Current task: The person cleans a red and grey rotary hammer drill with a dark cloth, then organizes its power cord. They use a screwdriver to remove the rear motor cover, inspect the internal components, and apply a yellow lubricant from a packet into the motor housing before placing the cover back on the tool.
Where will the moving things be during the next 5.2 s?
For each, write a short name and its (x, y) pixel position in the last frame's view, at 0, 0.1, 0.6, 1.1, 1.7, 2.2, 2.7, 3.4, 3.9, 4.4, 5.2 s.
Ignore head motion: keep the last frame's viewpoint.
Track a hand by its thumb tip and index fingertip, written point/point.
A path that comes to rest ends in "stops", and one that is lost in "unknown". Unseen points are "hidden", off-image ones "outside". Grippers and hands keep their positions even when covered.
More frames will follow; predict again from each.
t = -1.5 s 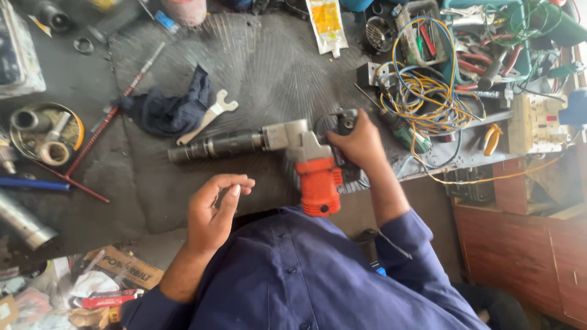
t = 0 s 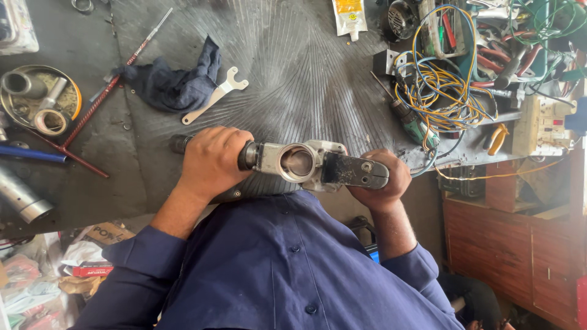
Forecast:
red and grey rotary hammer drill: (298, 165) (298, 164) (295, 166) (295, 169) (296, 161) (310, 153) (301, 161) (304, 148) (307, 144) (311, 140) (312, 146)
yellow lubricant packet: (349, 11) (349, 11) (349, 11) (351, 2) (305, 41) (273, 172) (255, 149) (262, 157) (282, 166) (291, 160) (296, 155)
left hand: (251, 151)/(246, 141) (252, 152)/(246, 140) (256, 138)/(262, 121) (351, 14)/(337, 21) (267, 61)/(266, 38) (254, 198)/(255, 176) (247, 180)/(248, 172) (260, 190)/(243, 153) (280, 197)/(271, 181) (304, 239)/(300, 190) (317, 211)/(301, 154)
right hand: (344, 163)/(373, 158) (343, 163)/(371, 157) (337, 175)/(360, 163) (341, 177)/(357, 167) (339, 171)/(357, 159) (352, 166)/(371, 141) (343, 210)/(378, 213) (287, 210)/(322, 178) (291, 208)/(293, 189) (298, 195)/(298, 175) (296, 199)/(296, 183)

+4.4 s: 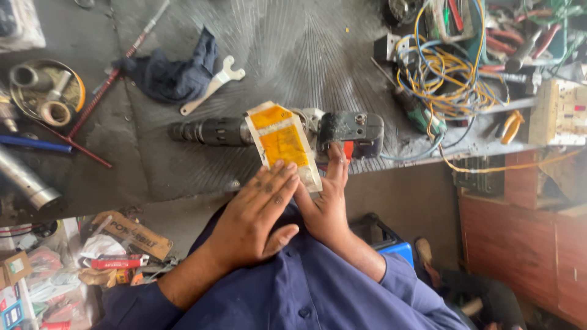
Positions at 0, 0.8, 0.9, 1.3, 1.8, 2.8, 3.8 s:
red and grey rotary hammer drill: (307, 128) (309, 134) (309, 135) (307, 138) (295, 118) (311, 94) (293, 88)
yellow lubricant packet: (283, 147) (292, 139) (290, 141) (295, 146) (298, 146) (307, 110) (285, 129)
left hand: (295, 226)/(291, 176) (309, 198)/(293, 140) (308, 195)/(291, 138) (301, 181)/(296, 137) (314, 176)/(286, 125) (296, 125)/(289, 81) (303, 153)/(305, 147)
right hand: (294, 184)/(294, 164) (293, 189)/(293, 172) (293, 192)/(291, 177) (296, 196)/(294, 178) (307, 188)/(300, 163) (308, 141)/(316, 103) (309, 154)/(299, 162)

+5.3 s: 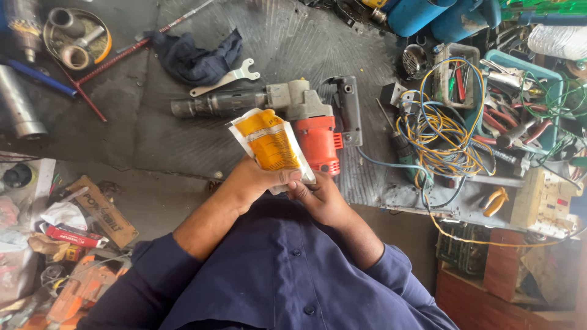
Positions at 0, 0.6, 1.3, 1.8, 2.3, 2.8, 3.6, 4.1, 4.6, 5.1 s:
red and grey rotary hammer drill: (298, 103) (298, 103) (298, 103) (298, 103) (298, 103) (298, 103) (298, 103) (298, 119) (288, 153) (281, 152)
yellow lubricant packet: (271, 147) (236, 148) (245, 138) (251, 132) (274, 162) (273, 171) (376, 71) (360, 82) stops
left hand: (294, 176)/(294, 163) (255, 149)/(254, 142) (255, 126)/(247, 119) (255, 106)/(254, 103) (263, 142)/(279, 126) (265, 150)/(276, 144) (226, 122)/(232, 115) (217, 109)/(232, 101) (253, 147)/(280, 129) (247, 166)/(271, 132)
right hand: (292, 183)/(290, 188) (252, 174)/(252, 182) (259, 170)/(258, 168) (268, 173)/(268, 171) (311, 192)/(304, 201) (309, 196)/(307, 209) (368, 75)/(353, 84) (349, 108)/(359, 104) (332, 173)/(352, 163) (330, 172)/(349, 164)

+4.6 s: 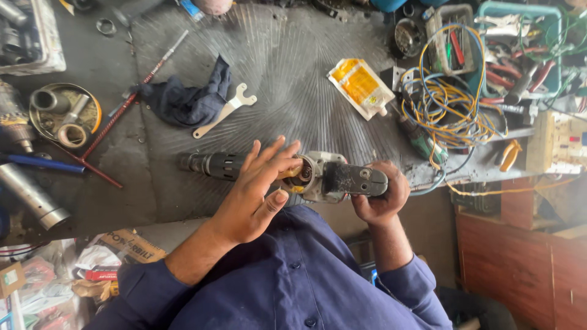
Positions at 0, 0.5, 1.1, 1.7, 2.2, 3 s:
left hand: (284, 197)/(298, 159) (283, 216)/(290, 165) (297, 232)/(288, 167) (284, 234)/(288, 173) (284, 235)/(292, 170) (293, 233)/(298, 188)

